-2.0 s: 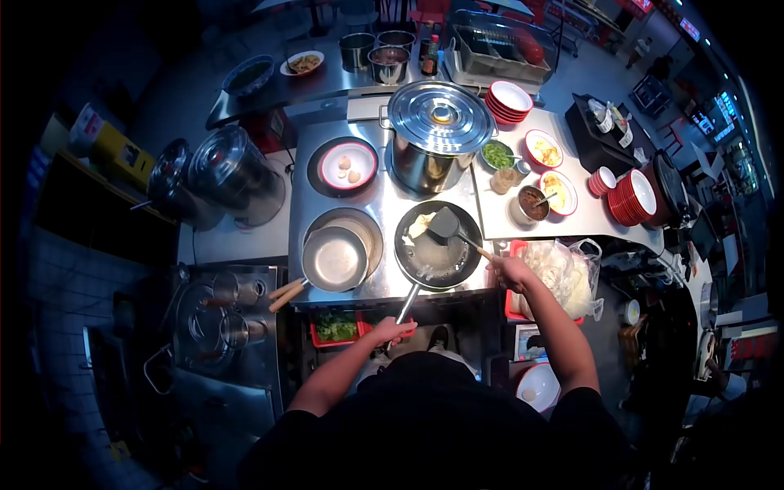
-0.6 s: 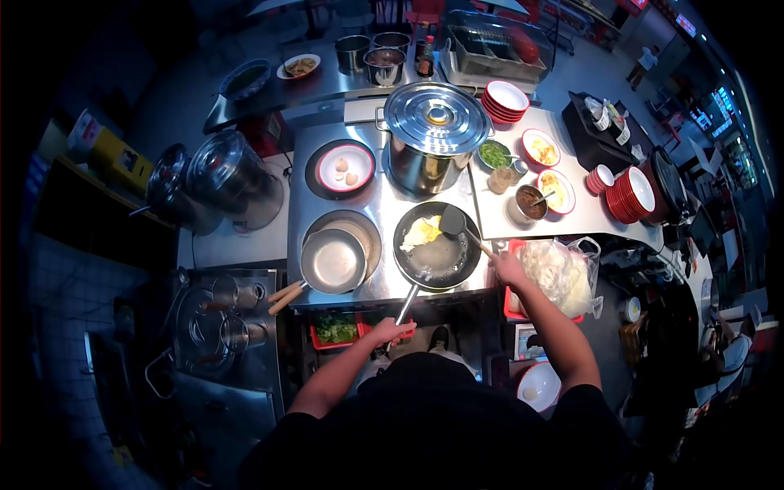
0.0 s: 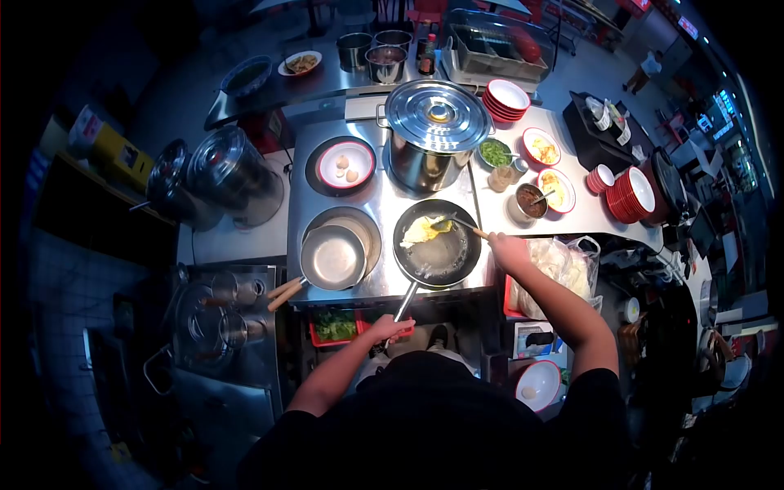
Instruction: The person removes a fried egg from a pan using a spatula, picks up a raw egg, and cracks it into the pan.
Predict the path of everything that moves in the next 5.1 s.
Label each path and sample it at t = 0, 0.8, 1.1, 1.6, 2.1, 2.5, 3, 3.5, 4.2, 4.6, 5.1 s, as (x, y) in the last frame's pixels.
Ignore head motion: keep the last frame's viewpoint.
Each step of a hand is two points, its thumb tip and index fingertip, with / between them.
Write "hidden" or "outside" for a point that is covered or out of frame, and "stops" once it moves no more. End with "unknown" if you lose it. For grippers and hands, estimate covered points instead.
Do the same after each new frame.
black spatula with wooden handle: (467, 227) (465, 241) (465, 241) (460, 243) (455, 227) (455, 230) (466, 227) (456, 230) (439, 244) (454, 258) (460, 252)
right hand: (496, 245)/(497, 242) (499, 265)/(496, 258) (501, 268)/(498, 255) (493, 269)/(491, 258) (481, 249)/(482, 243) (483, 251)/(482, 244) (492, 247)/(494, 245) (478, 246)/(483, 245) (474, 260)/(470, 250) (490, 275)/(486, 264) (480, 273)/(483, 269)

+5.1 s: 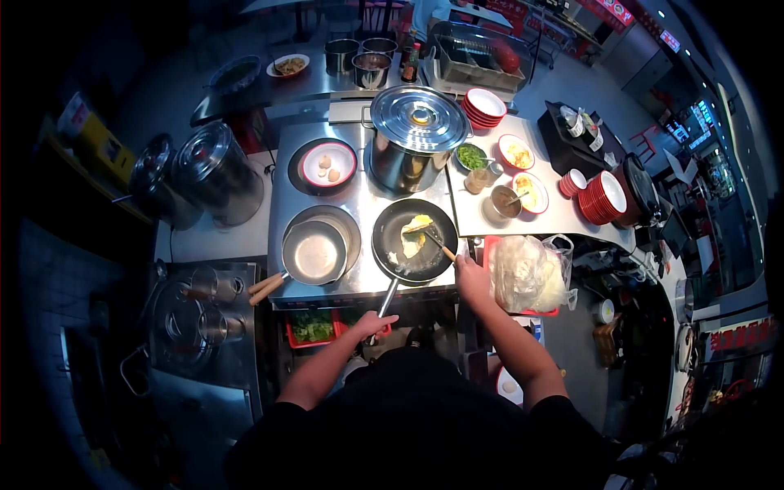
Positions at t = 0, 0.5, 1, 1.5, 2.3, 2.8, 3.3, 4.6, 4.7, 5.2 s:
right hand: (459, 266)/(462, 262) (459, 258)/(462, 254) (453, 263)/(459, 262) (455, 255)/(459, 253) (452, 253)/(457, 253) (451, 248)/(457, 249) (453, 251)/(458, 252) (455, 256)/(457, 256) (455, 257)/(458, 257) (464, 266)/(467, 264)

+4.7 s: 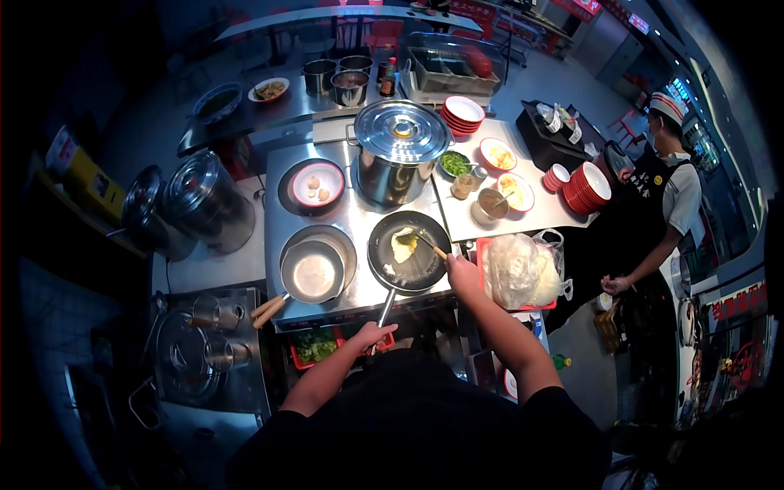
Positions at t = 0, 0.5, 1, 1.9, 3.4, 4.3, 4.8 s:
black spatula with wooden handle: (434, 247) (441, 253) (434, 250) (432, 257) (455, 246) stops
fried egg: (404, 245) (408, 250) (411, 250) (421, 254) (432, 259) stops
right hand: (450, 262)/(452, 261) (459, 269)/(462, 267) (457, 265)/(458, 263) (461, 269)/(460, 263) (485, 257)/(487, 257) stops

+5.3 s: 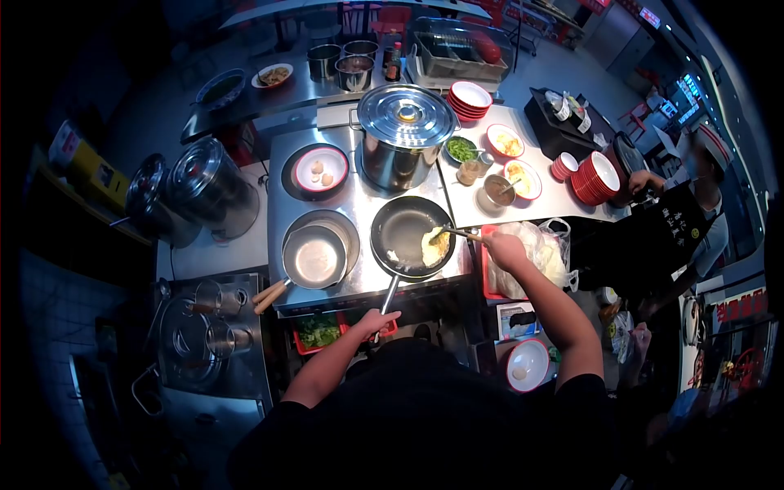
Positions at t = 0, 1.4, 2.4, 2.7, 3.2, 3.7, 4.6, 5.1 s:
black spatula with wooden handle: (459, 233) (461, 235) (459, 234) (463, 234) (456, 240) (453, 239) (414, 272) (421, 250)
fried egg: (435, 246) (435, 246) (435, 246) (435, 245) (430, 234) (428, 230) (424, 224) (430, 218)
right hand: (489, 245)/(490, 245) (489, 247)/(491, 246) (488, 246)/(491, 245) (492, 245)/(493, 244) (487, 251)/(490, 251) (482, 252)/(485, 251) (419, 294)/(409, 294) (418, 264)/(412, 262)

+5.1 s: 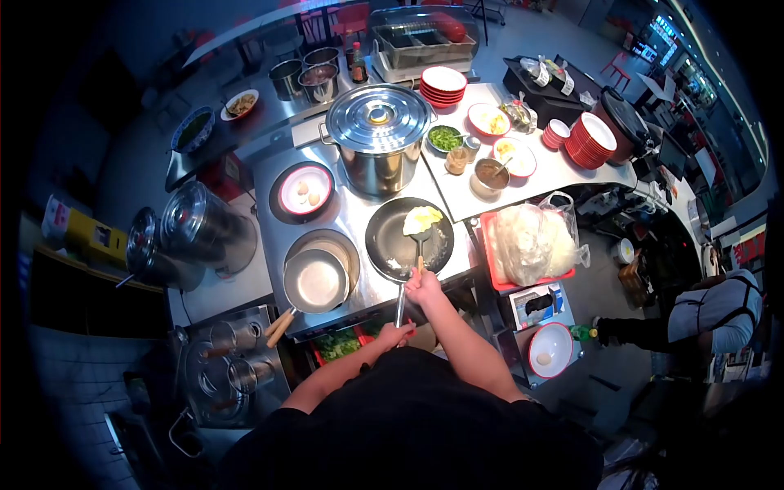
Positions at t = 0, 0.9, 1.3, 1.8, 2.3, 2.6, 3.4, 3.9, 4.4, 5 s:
black spatula with wooden handle: (420, 254) (426, 252) (439, 246) (433, 236) (426, 259) (432, 255) (433, 258) (431, 262) (445, 259) (435, 254)
fried egg: (421, 220) (411, 218) (418, 217) (395, 207) (385, 257) (388, 256) (393, 262) (397, 267) (412, 267) (404, 264)
right hand: (420, 268)/(413, 267) (439, 272)/(430, 275) (456, 267)/(447, 272) (458, 265)/(462, 267) (455, 281)/(460, 279) (467, 275)/(466, 267) (472, 271)/(471, 267) (466, 274)/(468, 269) (486, 271)/(485, 264) (471, 262)/(473, 258)

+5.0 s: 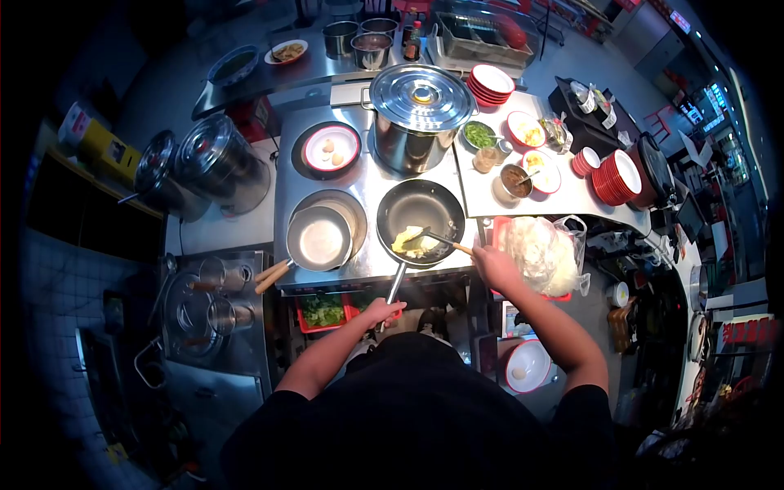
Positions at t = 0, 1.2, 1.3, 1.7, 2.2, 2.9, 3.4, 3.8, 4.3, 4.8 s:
black spatula with wooden handle: (445, 241) (466, 242) (461, 244) (447, 237) (436, 225) (467, 231) (438, 237) (453, 214) (454, 246) (426, 235)
fried egg: (413, 243) (425, 244) (418, 246) (414, 246) (403, 229) (435, 238) (407, 244) (404, 226) (403, 225) (397, 208)
right hand: (477, 258)/(480, 255) (501, 252)/(503, 251) (496, 255)/(498, 253) (483, 251)/(483, 247) (470, 240)/(472, 234) (500, 241)/(500, 238) (469, 252)/(470, 247) (480, 228)/(486, 231) (483, 258)/(481, 269) (448, 247)/(439, 254)

